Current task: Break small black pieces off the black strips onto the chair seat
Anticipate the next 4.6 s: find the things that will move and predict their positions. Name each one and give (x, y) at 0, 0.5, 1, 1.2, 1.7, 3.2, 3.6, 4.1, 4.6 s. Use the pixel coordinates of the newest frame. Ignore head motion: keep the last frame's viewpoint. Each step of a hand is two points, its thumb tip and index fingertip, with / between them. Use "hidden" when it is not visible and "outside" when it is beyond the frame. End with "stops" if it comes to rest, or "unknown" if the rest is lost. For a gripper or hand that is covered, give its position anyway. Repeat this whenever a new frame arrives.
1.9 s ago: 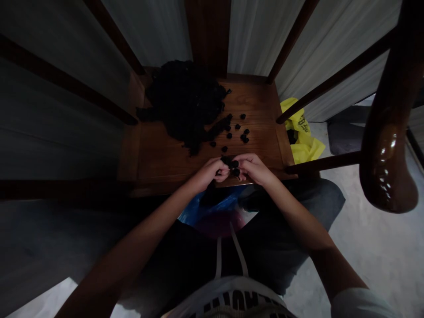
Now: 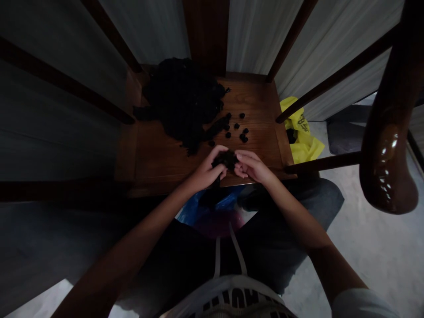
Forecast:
black strip: (226, 163) (224, 170) (222, 183) (222, 183) (226, 178) (220, 175) (222, 170) (223, 171) (229, 169)
left hand: (227, 167)/(230, 156) (240, 178)/(243, 149) (234, 171)/(234, 169) (233, 173)/(231, 177) (235, 169)/(229, 182) (229, 157)/(228, 168) (229, 160)/(228, 155) (223, 150)/(228, 152) (229, 162)/(230, 152)
right hand: (236, 157)/(237, 165) (226, 168)/(236, 174) (229, 165)/(236, 173) (232, 166)/(235, 174) (234, 170)/(239, 177) (239, 155)/(237, 149) (242, 144)/(240, 133) (225, 169)/(228, 168) (237, 169)/(238, 171)

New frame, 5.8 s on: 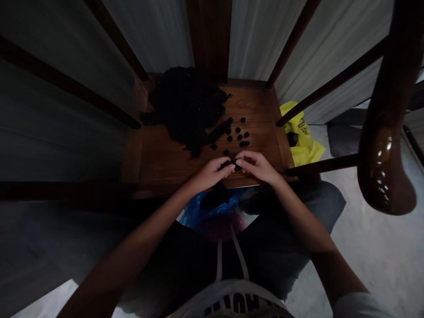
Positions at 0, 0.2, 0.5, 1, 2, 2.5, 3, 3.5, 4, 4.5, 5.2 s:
black strip: (229, 168) (227, 168) (228, 162) (224, 162) (220, 163) (223, 168) (227, 173) stops
left hand: (236, 167)/(234, 172) (233, 163)/(231, 167) (233, 163)/(232, 167) (234, 163)/(229, 163) (232, 161)/(227, 161) (215, 147)/(230, 163) (231, 166)/(234, 161) (235, 169)/(233, 168) (232, 164)/(223, 164) (229, 164)/(232, 157) (229, 166)/(234, 163)
right hand: (236, 164)/(236, 164) (234, 167)/(235, 168) (235, 165)/(234, 154) (235, 164)/(227, 162) (234, 159)/(234, 161) (238, 160)/(240, 160) (236, 164)/(236, 163) (234, 161)/(235, 164) (232, 169)/(233, 163) (232, 167)/(228, 164) (232, 165)/(232, 168)

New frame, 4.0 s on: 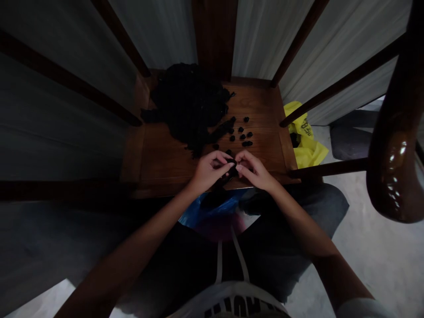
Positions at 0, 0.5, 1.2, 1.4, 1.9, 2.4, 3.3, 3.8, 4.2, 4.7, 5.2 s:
black strip: (229, 172) (228, 174) (232, 175) (233, 177) (230, 179) (228, 178) (224, 177) (221, 178) (224, 175) (228, 177) (231, 176)
left hand: (235, 165)/(226, 165) (232, 164)/(234, 158) (231, 167)/(236, 164) (232, 168)/(236, 170) (232, 168)/(229, 175) (230, 162)/(226, 171) (225, 152)/(223, 162) (227, 157)/(233, 158) (230, 154)/(230, 162) (233, 158)/(232, 161) (233, 165)/(232, 159)
right hand: (235, 170)/(235, 164) (235, 168)/(230, 165) (235, 166)/(235, 169) (235, 167)/(235, 170) (230, 174)/(231, 175) (232, 169)/(233, 176) (229, 172)/(230, 177) (231, 179)/(228, 181) (230, 173)/(227, 165) (231, 172)/(230, 174) (232, 163)/(231, 160)

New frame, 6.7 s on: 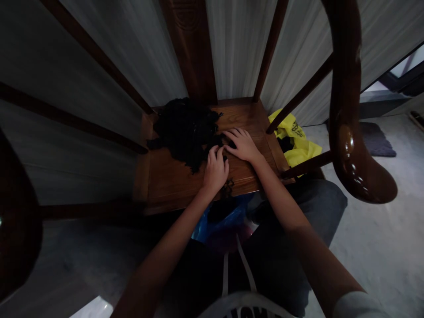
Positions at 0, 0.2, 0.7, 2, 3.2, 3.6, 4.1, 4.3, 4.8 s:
black strip: (211, 144) (211, 144) (211, 144) (199, 151) (218, 170) (220, 167) (219, 167) (218, 169) (216, 170)
bunch of small black pieces: (229, 140) (229, 136) (235, 128) (228, 134) stops
left hand: (227, 160)/(226, 147) (228, 153)/(226, 139) (233, 132)/(236, 123) (206, 156)/(208, 151) (218, 172)/(216, 165) (212, 167)/(208, 168) (224, 168)/(225, 159) (226, 172)/(227, 166) (226, 170)/(228, 167)
right hand: (225, 146)/(224, 132) (226, 139)/(225, 130) (232, 127)/(229, 124) (223, 162)/(218, 155) (224, 164)/(227, 169) (230, 164)/(231, 169) (230, 162)/(232, 169) (228, 166)/(232, 171) (225, 172)/(232, 177)

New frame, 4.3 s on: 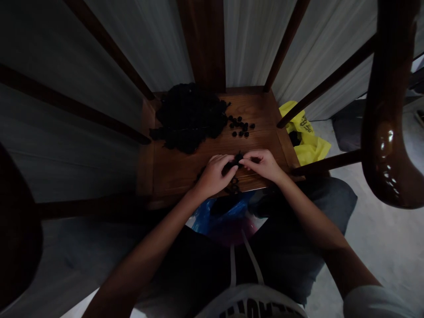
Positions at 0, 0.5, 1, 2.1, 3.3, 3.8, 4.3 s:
black strip: (229, 164) (227, 165) (220, 163) (223, 162) (221, 161) (219, 162) (219, 164)
left hand: (237, 167)/(238, 161) (238, 165)/(239, 162) (233, 169)/(238, 169) (234, 162)/(235, 170) (231, 165)/(228, 174) (233, 166)/(231, 174) (235, 168)/(233, 176)
right hand: (241, 162)/(244, 166) (238, 168)/(243, 173) (236, 174)/(238, 174) (237, 169)/(236, 166) (235, 168)/(234, 164) (236, 164)/(236, 170) (241, 168)/(239, 170)

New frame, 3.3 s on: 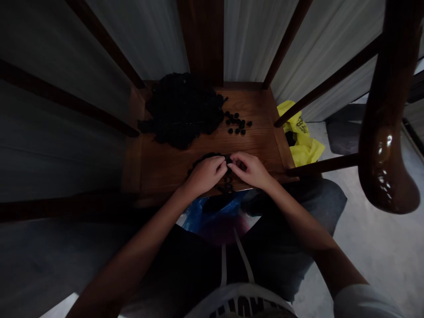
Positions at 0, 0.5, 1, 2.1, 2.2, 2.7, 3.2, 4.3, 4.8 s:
black strip: (215, 158) (213, 159) (213, 161) (213, 159) (212, 159) (213, 160) (213, 160) (215, 161) (221, 167)
left hand: (225, 164)/(222, 172) (228, 164)/(225, 173) (229, 167)/(227, 174) (234, 165)/(240, 163) (233, 166)/(240, 163) (229, 162)/(237, 166) (233, 164)/(231, 175) (233, 167)/(225, 175) (227, 156)/(235, 165)
right hand: (229, 166)/(229, 162) (231, 163)/(230, 169) (236, 166)/(233, 169) (236, 167)/(233, 166) (237, 166)/(233, 164) (239, 169)/(236, 169) (237, 170)/(233, 172) (237, 167)/(241, 171) (240, 149)/(237, 146)

